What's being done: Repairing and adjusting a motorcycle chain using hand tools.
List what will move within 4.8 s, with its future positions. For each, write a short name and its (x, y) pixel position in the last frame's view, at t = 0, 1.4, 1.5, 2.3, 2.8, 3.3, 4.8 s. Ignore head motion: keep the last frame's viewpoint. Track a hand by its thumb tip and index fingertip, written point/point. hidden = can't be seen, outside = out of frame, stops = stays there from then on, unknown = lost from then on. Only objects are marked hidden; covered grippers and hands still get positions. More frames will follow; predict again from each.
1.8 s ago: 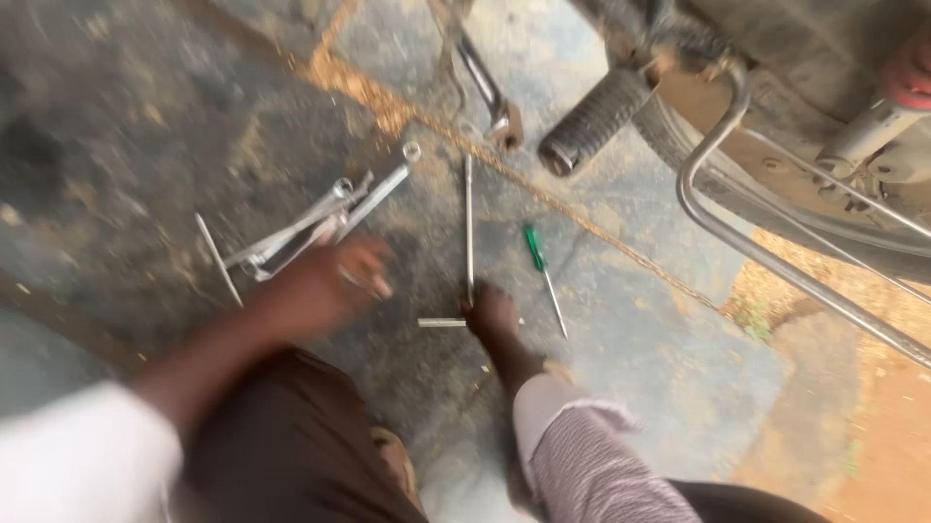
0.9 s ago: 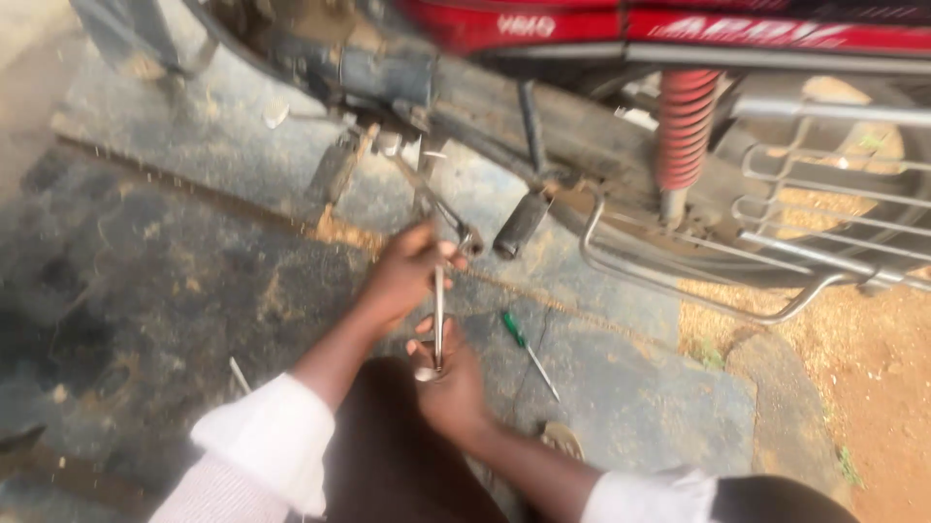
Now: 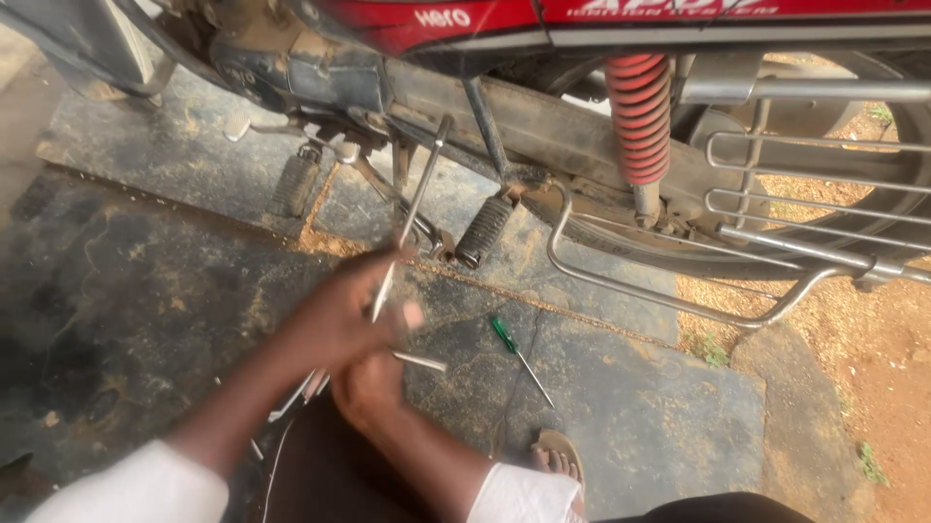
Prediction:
thick steel T-handle socket wrench: (403, 247) (370, 230) (382, 233) (359, 227) (360, 233) (377, 230) (411, 355)
left hand: (408, 317)/(414, 250) (324, 313)/(323, 305) (313, 321)/(341, 330) (328, 326)/(246, 290) (297, 348)/(203, 303) (422, 161)/(404, 153) (338, 292)/(336, 298)
right hand: (356, 304)/(346, 287) (335, 260)/(335, 291) (333, 259)/(333, 291) (326, 250)/(325, 284) (339, 244)/(336, 280) (347, 263)/(342, 272) (424, 394)/(419, 381)

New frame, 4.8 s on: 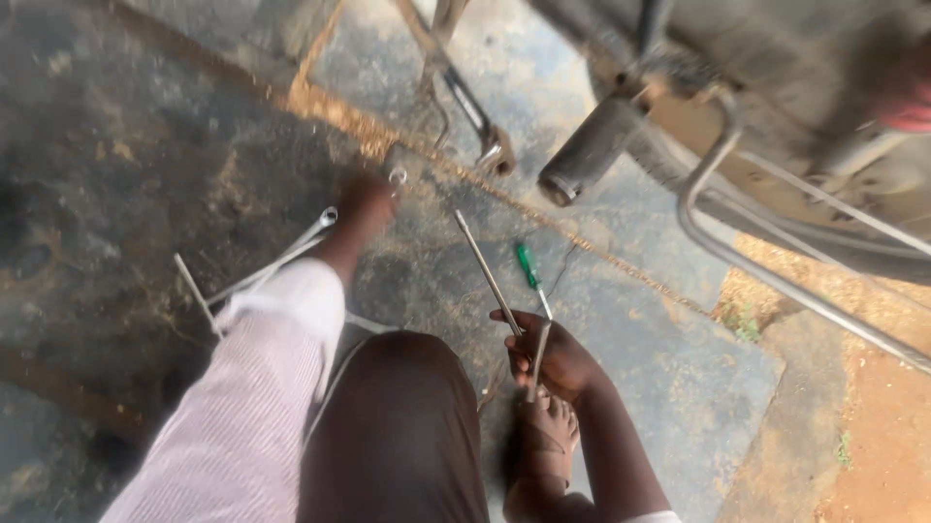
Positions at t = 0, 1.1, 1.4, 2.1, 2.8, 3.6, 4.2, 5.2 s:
thick steel T-handle socket wrench: (495, 291) (674, 329) (676, 323) (704, 322) (707, 279) (700, 285) (694, 283) (715, 281)
left hand: (398, 186)/(392, 192) (697, 320)/(685, 282) (692, 324)/(695, 281) (741, 378)/(717, 303) (626, 341)/(654, 362) (647, 373)/(669, 387) (655, 398)/(647, 393) (660, 391)/(646, 381)
right hand: (508, 339)/(493, 319) (608, 403)/(661, 358) (608, 400)/(663, 366) (631, 397)/(665, 365) (659, 367)/(687, 351) (663, 317)/(662, 350) (667, 309)/(665, 344) (686, 305)/(679, 345)

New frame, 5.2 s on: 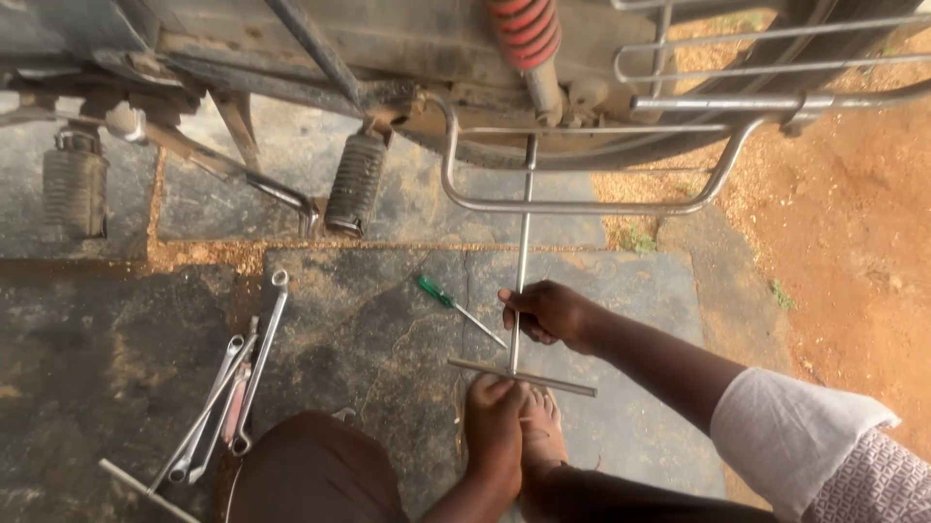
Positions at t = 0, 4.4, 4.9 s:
thick steel T-handle socket wrench: (522, 261) (347, 374) (347, 374)
dusty lower chain cover half: (429, 123) (513, 202) (663, 359)
left hand: (520, 380)/(515, 374) (477, 453)/(458, 424) (312, 266)/(268, 233)
right hand: (503, 294)/(514, 332) (524, 180)/(501, 171) (663, 349)/(643, 340)

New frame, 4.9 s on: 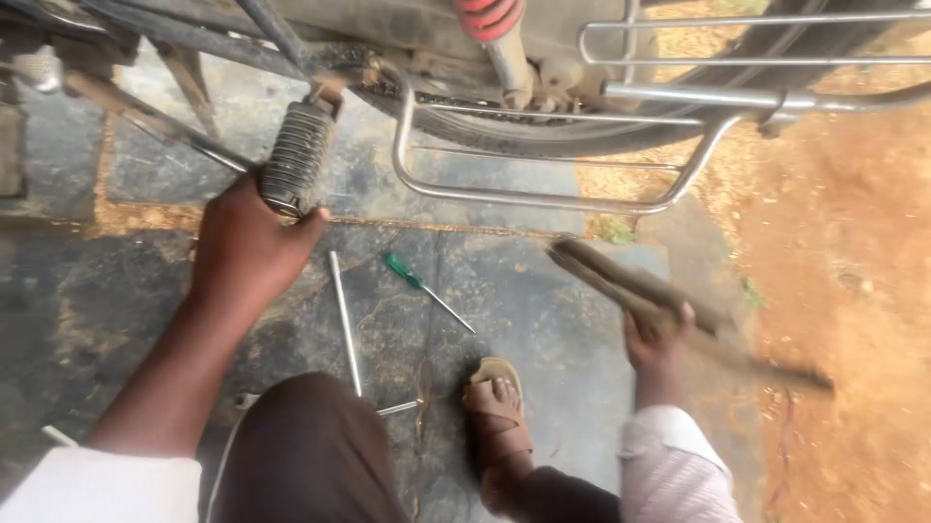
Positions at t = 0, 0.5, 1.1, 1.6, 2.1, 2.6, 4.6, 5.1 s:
slim steel T-handle socket wrench: (168, 369) (168, 369) (168, 369) (168, 369) (168, 369) (168, 369) hidden (147, 367)
dusty lower chain cover half: (681, 317) (699, 375) (724, 361) stops
dusty upper chain cover half: (422, 26) (422, 26) (422, 26) outside outside outside hidden hidden
left hand: (316, 213)/(266, 177) (274, 377)/(268, 378) (334, 364)/(324, 372) outside outside outside (344, 37)/outside (83, 445)/(60, 418)
right hand: (678, 307)/(657, 299) (692, 370)/(684, 368) (537, 270)/(546, 259) (675, 53)/(683, 51) (755, 35)/(762, 27) (793, 30)/(796, 31) unknown

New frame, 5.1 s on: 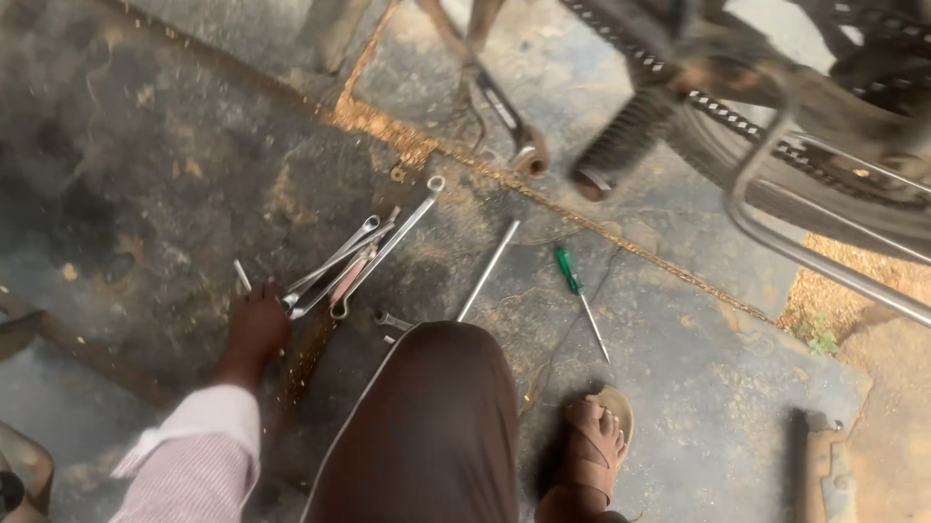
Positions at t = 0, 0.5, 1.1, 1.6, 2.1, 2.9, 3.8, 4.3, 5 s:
slim steel T-handle socket wrench: (323, 266) (339, 340) (282, 199) outside outside outside outside outside outside
left hand: (278, 309)/(270, 282) (318, 360)/(316, 345) (272, 241)/(263, 205) (335, 114)/(317, 76) (346, 72)/(344, 75) (305, 59)/(369, 47) (244, 235)/(353, 269) (311, 219)/(310, 203) (275, 144)/(170, 66)

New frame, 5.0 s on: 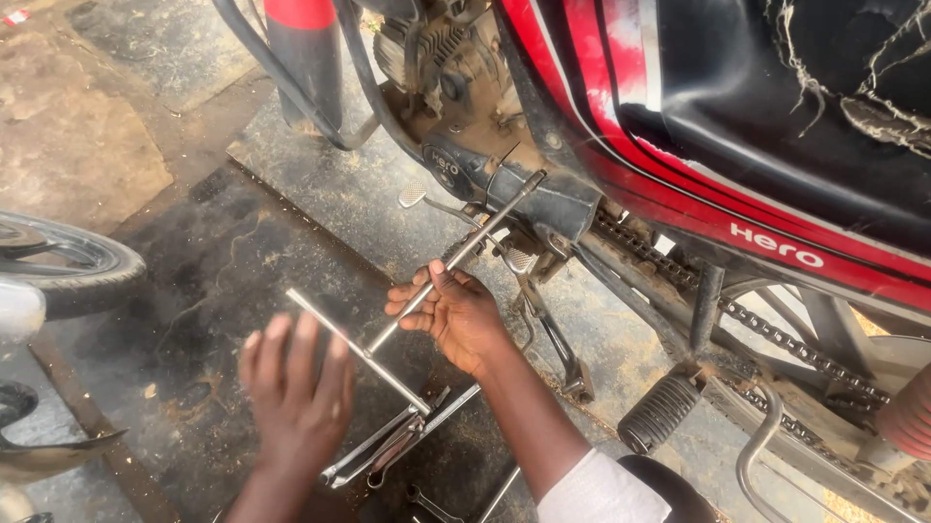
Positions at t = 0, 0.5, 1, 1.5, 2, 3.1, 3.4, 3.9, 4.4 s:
slim steel T-handle socket wrench: (447, 270) (443, 285) (442, 358) (455, 329) (453, 326) (450, 310) (447, 313) (443, 316) (440, 305)
left hand: (358, 354)/(326, 320) (323, 417)/(354, 419) (378, 430)/(307, 388) (421, 399)/(423, 397) (412, 398)/(422, 392) (416, 382)/(422, 366) (400, 392)/(420, 381) (407, 371)/(401, 351) (409, 339)/(385, 314)
right hand: (437, 262)/(417, 283) (446, 262)/(428, 283) (441, 340)/(426, 364) (454, 314)/(446, 331) (456, 308)/(457, 323) (439, 320)/(433, 326) (442, 312)/(438, 334) (445, 308)/(444, 333) (414, 363)/(418, 394)

